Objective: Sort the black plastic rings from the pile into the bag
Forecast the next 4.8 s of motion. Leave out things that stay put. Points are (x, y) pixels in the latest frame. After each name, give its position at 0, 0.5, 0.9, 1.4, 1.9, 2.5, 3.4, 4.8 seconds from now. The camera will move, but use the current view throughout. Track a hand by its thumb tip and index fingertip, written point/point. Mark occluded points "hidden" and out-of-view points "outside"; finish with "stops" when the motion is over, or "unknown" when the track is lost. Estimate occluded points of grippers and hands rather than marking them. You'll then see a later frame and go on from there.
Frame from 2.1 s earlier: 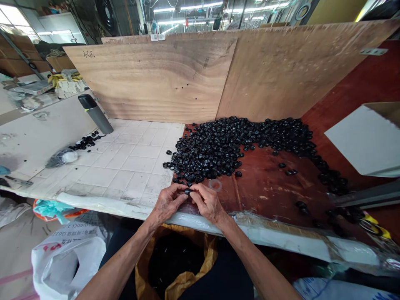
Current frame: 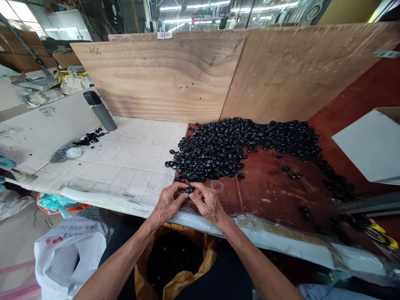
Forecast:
black plastic ring: (189, 190) (189, 192) (185, 207) (177, 226) (177, 239) (173, 242) hidden hidden
black plastic ring: hidden hidden hidden hidden hidden hidden (184, 196) (174, 191)
left hand: (189, 194)/(190, 189) (189, 196)/(189, 191) (185, 212)/(186, 206) (177, 233)/(178, 225) unknown
right hand: (191, 191)/(192, 195) (191, 195)/(190, 195) (189, 209)/(187, 210) (182, 230)/(180, 230) (181, 233)/(183, 243) (175, 235)/(175, 246) (191, 189)/(189, 192) (180, 192)/(178, 186)

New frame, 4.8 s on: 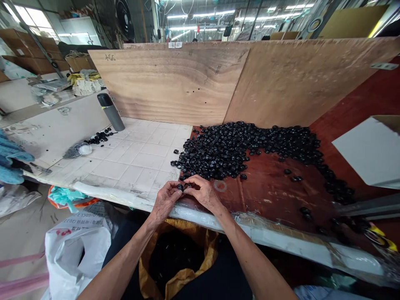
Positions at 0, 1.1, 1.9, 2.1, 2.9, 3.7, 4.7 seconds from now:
black plastic ring: (181, 187) (189, 188) (189, 189) (187, 187) (190, 190) (190, 191) (187, 199)
left hand: (182, 191)/(180, 185) (190, 194)/(190, 188) (191, 194)/(189, 189) (189, 191)/(187, 187) (191, 195)/(189, 189) (190, 194)/(190, 190) (186, 203)/(187, 199)
right hand: (185, 189)/(184, 184) (206, 184)/(203, 177) (200, 186)/(197, 184) (199, 188)/(196, 185) (194, 192)/(193, 190) (194, 194)/(190, 191) (190, 204)/(190, 202)

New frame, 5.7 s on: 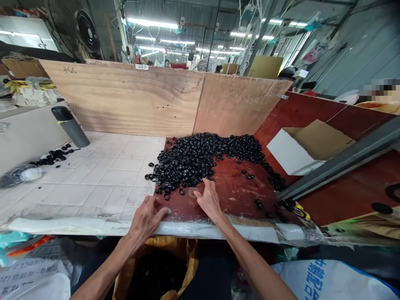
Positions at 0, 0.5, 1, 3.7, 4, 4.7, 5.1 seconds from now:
left hand: (164, 208)/(161, 205) (169, 204)/(169, 197) (169, 206)/(168, 198) unknown
right hand: (198, 191)/(201, 181) (189, 193)/(186, 186) (191, 199)/(189, 198) unknown

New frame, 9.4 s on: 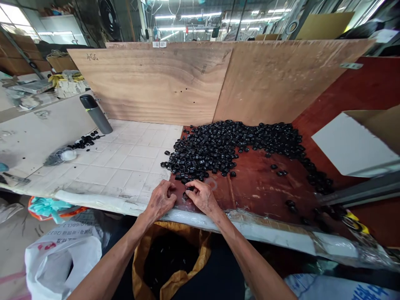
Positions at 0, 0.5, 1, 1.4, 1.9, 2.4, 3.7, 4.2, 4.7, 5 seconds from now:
left hand: (171, 194)/(176, 190) (183, 196)/(186, 192) (180, 195)/(184, 189) (181, 194)/(184, 189) (181, 193)/(183, 188) (182, 194)/(184, 188) (181, 193)/(182, 188) (181, 194)/(183, 189) (183, 194)/(184, 190) (179, 195)/(185, 189)

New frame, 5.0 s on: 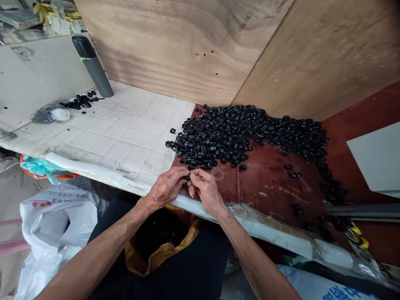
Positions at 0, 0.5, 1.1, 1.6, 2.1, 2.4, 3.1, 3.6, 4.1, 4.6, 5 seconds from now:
black plastic ring: (188, 178) (173, 194) hidden hidden hidden hidden hidden hidden hidden hidden hidden
black plastic ring: hidden hidden hidden (200, 165) (196, 162) (197, 163) (191, 172) (187, 173) (187, 174) (194, 168) (194, 167)
left hand: (184, 180)/(191, 174) (171, 196)/(176, 192) (170, 213)/(169, 210) (188, 167)/(191, 166) (192, 165)/(192, 158) (192, 165)/(190, 166) (191, 175)/(193, 169) (188, 175)/(191, 170) (187, 178)/(189, 171) (191, 175)/(192, 168) (193, 174)/(193, 166)
right hand: (191, 174)/(190, 178) (190, 189)/(190, 185) (193, 182)/(196, 190) (201, 167)/(199, 162) (201, 165)/(201, 165) (202, 165)/(201, 169) (195, 173)/(194, 168) (194, 171)/(188, 178) (193, 175)/(190, 181) (195, 176)/(194, 173) (196, 173)/(197, 177)

